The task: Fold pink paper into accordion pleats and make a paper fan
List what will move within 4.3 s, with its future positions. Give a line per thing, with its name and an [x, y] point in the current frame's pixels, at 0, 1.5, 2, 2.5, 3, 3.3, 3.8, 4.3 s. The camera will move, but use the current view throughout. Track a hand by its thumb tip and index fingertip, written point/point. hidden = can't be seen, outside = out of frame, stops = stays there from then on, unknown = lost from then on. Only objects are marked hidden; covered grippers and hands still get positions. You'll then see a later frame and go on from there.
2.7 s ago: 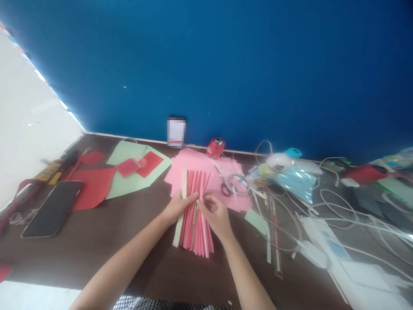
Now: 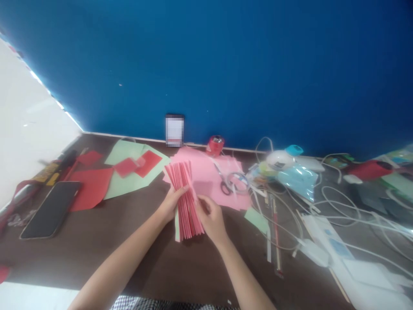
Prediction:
pleated pink paper fan with pale green strip: [185, 201] [184, 195] [193, 187] [193, 195] stops
left hand: [189, 186]/[188, 182] [172, 176]/[176, 176] [191, 187]/[192, 186] [193, 194]/[196, 191] [195, 195]/[197, 186] [194, 194]/[195, 183] [195, 196]/[197, 186] [192, 197]/[193, 184]
right hand: [196, 202]/[193, 197] [193, 206]/[189, 204] [212, 197]/[205, 195] [199, 201]/[199, 195] [197, 200]/[198, 195] [205, 194]/[201, 193] [198, 200]/[199, 194] [199, 199]/[201, 192]

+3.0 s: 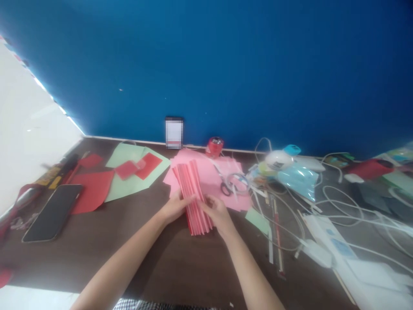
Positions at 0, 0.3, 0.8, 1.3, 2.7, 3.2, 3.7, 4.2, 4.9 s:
pleated pink paper fan with pale green strip: [194, 197] [196, 197] [195, 199] [195, 199] [196, 201] [194, 202] [198, 213] [204, 218] [206, 226]
left hand: [195, 196]/[197, 188] [194, 195]/[195, 184] [195, 197]/[197, 187] [192, 198]/[194, 185] [194, 194]/[199, 186] [197, 197]/[198, 186] [203, 205]/[205, 198] [209, 211]/[212, 198] [211, 210]/[217, 205]
right hand: [197, 201]/[198, 196] [205, 195]/[201, 194] [198, 201]/[200, 195] [199, 200]/[201, 193] [200, 199]/[202, 193] [198, 202]/[200, 199] [206, 196]/[207, 191] [213, 197]/[216, 189] [219, 193]/[218, 187]

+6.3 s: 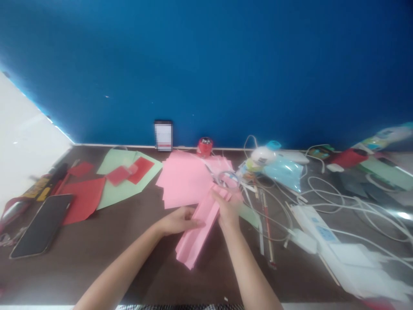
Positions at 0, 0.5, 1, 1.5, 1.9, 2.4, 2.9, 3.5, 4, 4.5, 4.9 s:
pleated pink paper fan with pale green strip: [202, 226] [181, 187] [176, 184] [179, 185] [188, 185] [191, 188] [191, 189] [193, 189] [192, 193] [194, 195] [192, 198]
left hand: [204, 226]/[207, 227] [181, 190]/[183, 185] [176, 187]/[178, 182] [166, 181]/[164, 179] [163, 179]/[161, 179] [164, 185]/[163, 183] [162, 186]/[163, 184] [168, 187]/[165, 189] [167, 190]/[169, 189] [167, 195]/[168, 196] [164, 194]/[161, 195]
right hand: [214, 188]/[221, 180] [188, 206]/[191, 208] [192, 198]/[194, 197] [198, 195]/[205, 198] [208, 190]/[210, 187] [212, 193]/[217, 184] [214, 194]/[216, 188] [218, 191]/[218, 189] [219, 192]/[219, 187] [217, 198]/[217, 189] [217, 198]/[219, 198]

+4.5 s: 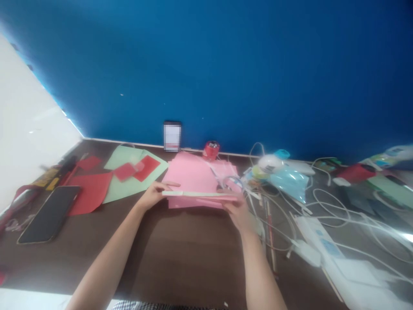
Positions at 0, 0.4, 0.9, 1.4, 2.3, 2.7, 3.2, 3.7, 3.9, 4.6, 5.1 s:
pleated pink paper fan with pale green strip: [199, 196] [198, 199] [196, 204] [193, 216] [192, 217] [192, 214] [191, 218] [192, 212] [190, 209] stops
left hand: [173, 195]/[173, 195] [170, 193]/[166, 194] [173, 193]/[178, 187] [184, 215]/[181, 215] [190, 215]/[182, 219] [190, 211]/[182, 218] [185, 224]/[182, 220] [178, 211]/[175, 218] [175, 212]/[175, 216] [179, 209]/[184, 213] [180, 205]/[183, 213]
right hand: [222, 202]/[222, 193] [222, 202]/[225, 202] [221, 207]/[225, 210] [223, 212]/[224, 221] [223, 210]/[220, 208] [224, 198]/[219, 193] [214, 209]/[213, 207] [215, 204]/[215, 200] [195, 214]/[195, 207] [190, 211]/[192, 214] [184, 208]/[186, 210]

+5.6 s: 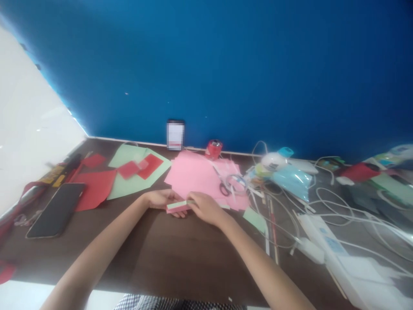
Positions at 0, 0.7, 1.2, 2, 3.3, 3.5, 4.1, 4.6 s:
pleated pink paper fan with pale green strip: [194, 205] [194, 204] [194, 204] [196, 205] [192, 188] [189, 186] [191, 183] [192, 185]
left hand: [180, 207]/[188, 209] [180, 199]/[188, 208] [181, 207]/[189, 209] [189, 187]/[183, 181] [175, 175]/[173, 170] [172, 173]/[170, 169] [174, 173]/[173, 169] [177, 174]/[177, 171]
right hand: [190, 203]/[189, 205] [189, 203]/[190, 206] [194, 204]/[194, 207] [188, 194]/[193, 199] [206, 193]/[206, 195] [204, 194]/[203, 188] [212, 192]/[209, 195] [214, 189]/[211, 196]

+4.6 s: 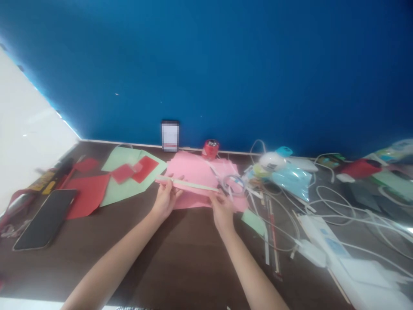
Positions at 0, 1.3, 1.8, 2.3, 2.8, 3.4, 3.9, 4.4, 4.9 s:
pleated pink paper fan with pale green strip: [188, 188] [189, 191] [193, 193] [192, 192] [185, 191] [196, 189] [196, 191] [195, 196] [195, 195]
left hand: [171, 178]/[172, 174] [185, 190]/[180, 180] [193, 202]/[187, 184] [193, 199]/[193, 192] [175, 182]/[175, 185] [167, 182]/[167, 186] [167, 188]/[167, 187] [164, 189]/[166, 187] [169, 193]/[168, 190]
right hand: [210, 192]/[207, 198] [204, 199]/[210, 192] [197, 205]/[198, 204] [193, 209]/[193, 203] [193, 213]/[195, 205] [217, 194]/[219, 197] [218, 197]/[221, 194] [220, 200]/[218, 196] [219, 198]/[219, 200]

